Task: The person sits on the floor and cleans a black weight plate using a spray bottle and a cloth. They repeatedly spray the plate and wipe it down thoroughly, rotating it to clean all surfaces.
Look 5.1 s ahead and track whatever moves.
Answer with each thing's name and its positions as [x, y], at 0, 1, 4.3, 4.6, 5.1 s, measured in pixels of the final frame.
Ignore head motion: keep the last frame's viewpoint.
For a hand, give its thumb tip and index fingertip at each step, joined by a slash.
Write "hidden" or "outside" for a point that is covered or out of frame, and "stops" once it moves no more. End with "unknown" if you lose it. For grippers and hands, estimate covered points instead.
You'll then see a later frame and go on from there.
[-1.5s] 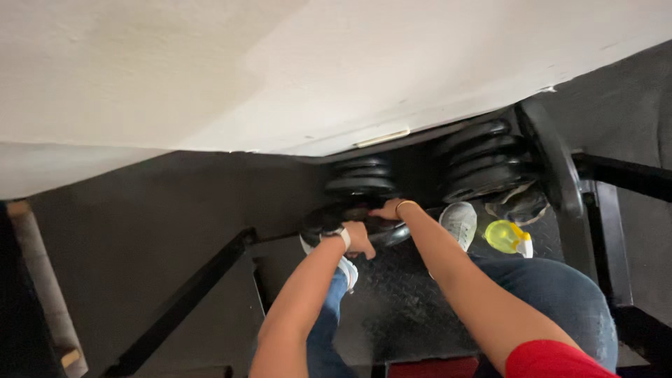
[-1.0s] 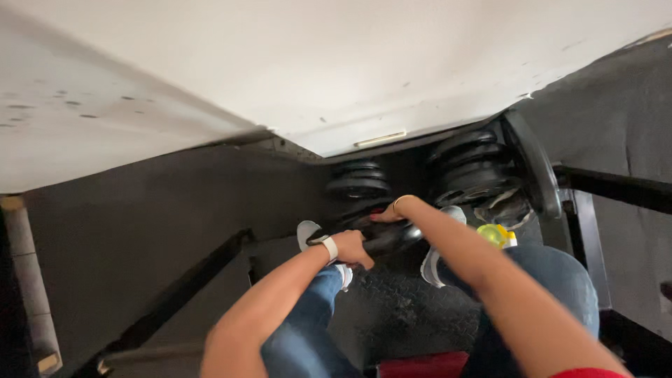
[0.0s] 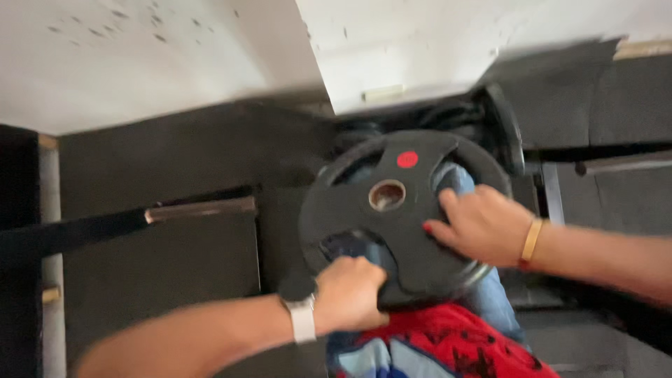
yellow spray bottle: [475, 195] [475, 195] [476, 188] [479, 180] [482, 164]
gray cloth with green scouring pad: [488, 183] [488, 183] [499, 188] [492, 173] [503, 131]
left hand: [386, 325]/[370, 301] [329, 225]/[309, 210] unknown
right hand: [435, 240]/[444, 230] [450, 262]/[451, 237] [476, 194]/[494, 194] [484, 184]/[496, 187] [493, 175]/[505, 177]

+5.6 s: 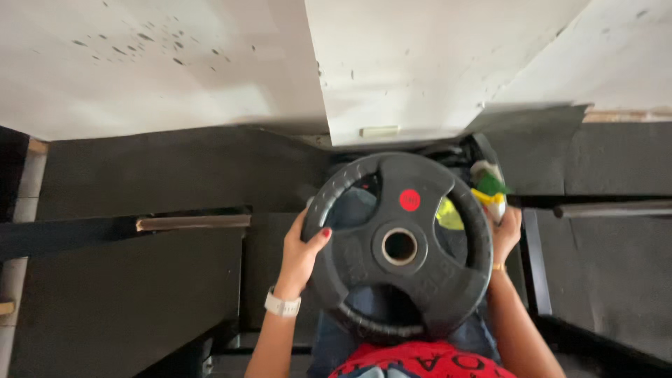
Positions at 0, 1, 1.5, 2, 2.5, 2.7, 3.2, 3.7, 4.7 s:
yellow spray bottle: [467, 209] [516, 257] [369, 265] [354, 269] [354, 274] [350, 274] [351, 268] [368, 249] [389, 242]
gray cloth with green scouring pad: [488, 181] [538, 191] [510, 201] [434, 265] [457, 216] [416, 203] [418, 182] [424, 179] [462, 190]
left hand: [337, 234]/[317, 212] [500, 316]/[504, 254] [396, 280]/[362, 247] [378, 278]/[344, 246] [366, 283]/[349, 253] [366, 282]/[346, 254] [367, 284]/[338, 250] [397, 253]/[379, 221] [410, 255]/[417, 232]
right hand: [488, 216]/[495, 217] [539, 258]/[558, 253] [493, 247]/[505, 235] [439, 307]/[412, 290] [497, 212]/[484, 186] [454, 197]/[459, 164] [407, 213]/[401, 186] [414, 180]/[413, 162] [473, 178]/[457, 176]

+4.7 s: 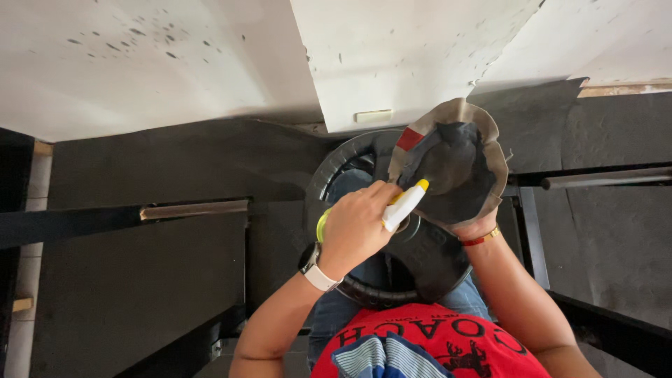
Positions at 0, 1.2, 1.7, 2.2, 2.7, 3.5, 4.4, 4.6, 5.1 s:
yellow spray bottle: [378, 213] [315, 120] [321, 123] [314, 121] [296, 125] [306, 127] [311, 125] stops
gray cloth with green scouring pad: [449, 163] [410, 149] [375, 121] [456, 173] [353, 133] [382, 197] [412, 176] [384, 133] [459, 192]
left hand: [398, 225]/[404, 202] [348, 122]/[325, 96] [347, 122]/[327, 100] [337, 117]/[315, 98] [319, 113]/[293, 99] [324, 118]/[306, 100] [327, 118]/[310, 100] stops
right hand: [458, 150]/[445, 150] [396, 183]/[385, 157] [380, 137]/[376, 115] [459, 186]/[460, 163] [354, 155]/[342, 138] [389, 222]/[373, 200] [406, 197]/[400, 173] [371, 143]/[365, 123] [463, 200]/[470, 183]

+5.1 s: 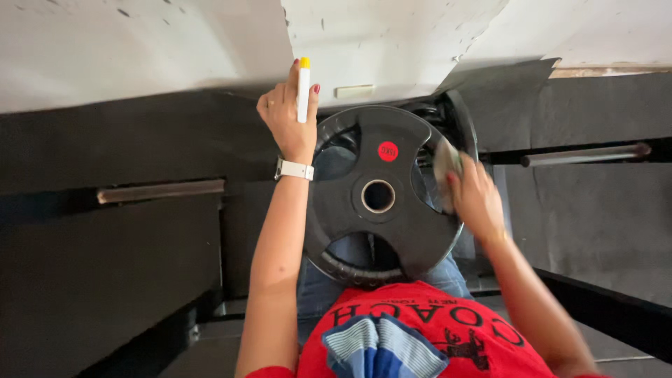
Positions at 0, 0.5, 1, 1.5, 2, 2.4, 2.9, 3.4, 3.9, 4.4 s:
yellow spray bottle: [299, 97] [280, 97] [193, 209] [235, 263] [230, 275] [232, 268] [245, 267] [247, 261] [245, 252] [332, 218]
gray cloth with green scouring pad: [448, 171] [400, 104] [311, 141] [282, 181] [286, 171] [284, 240] [328, 234] [395, 141] [370, 164] [395, 172]
left hand: [316, 91]/[300, 69] [296, 90]/[273, 68] [201, 208]/[159, 193] [226, 258]/[214, 245] [216, 275]/[204, 262] [220, 266]/[207, 253] [232, 259]/[222, 245] [241, 255]/[231, 241] [239, 260]/[223, 238] [361, 228]/[336, 187]
right hand: [453, 180]/[459, 162] [392, 118]/[387, 118] [309, 155]/[314, 154] [280, 212]/[274, 205] [276, 186]/[283, 176] [299, 254]/[288, 245] [346, 251]/[326, 237] [392, 170]/[387, 156] [377, 185]/[370, 180] [404, 194]/[395, 171]

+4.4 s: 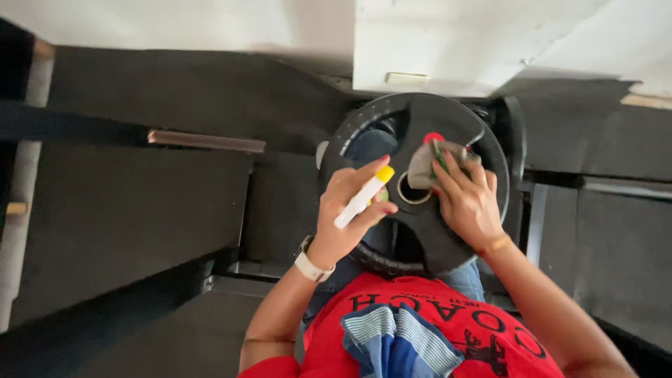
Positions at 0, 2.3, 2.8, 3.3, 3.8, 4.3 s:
gray cloth with green scouring pad: [436, 165] [503, 212] [468, 125] [497, 220] [391, 100] [495, 169]
right hand: [440, 189]/[436, 163] [512, 239]/[505, 214] [475, 144]/[475, 113] [508, 233]/[505, 207] [371, 106]/[377, 104] [501, 162]/[509, 176]

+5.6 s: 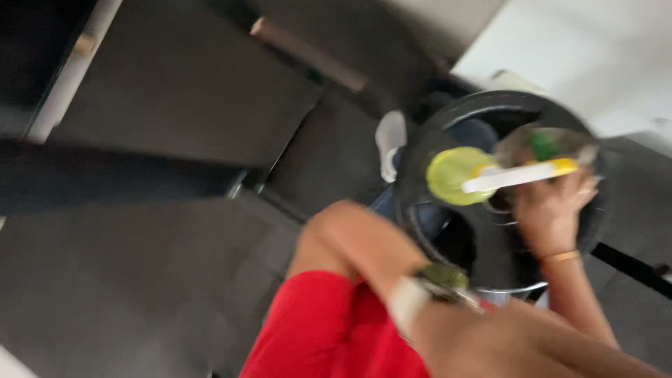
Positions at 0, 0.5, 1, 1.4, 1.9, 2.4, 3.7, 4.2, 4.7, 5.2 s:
yellow spray bottle: [475, 175] [475, 175] [475, 175] [475, 175] [501, 173] [500, 183] [335, 151] [358, 148] [441, 158] [499, 165]
gray cloth with green scouring pad: [541, 152] [543, 177] [546, 205] [548, 228] [500, 230] [540, 239] [445, 135] [512, 236] [507, 210] [551, 265]
left hand: [479, 359]/[539, 354] [441, 309]/[472, 297] [504, 362]/[545, 377] [482, 205]/[492, 148] [507, 228]/[546, 158] [512, 225]/[534, 170] [356, 191]/[341, 129] [383, 180]/[366, 128] [460, 203]/[455, 130] [513, 214]/[518, 145]

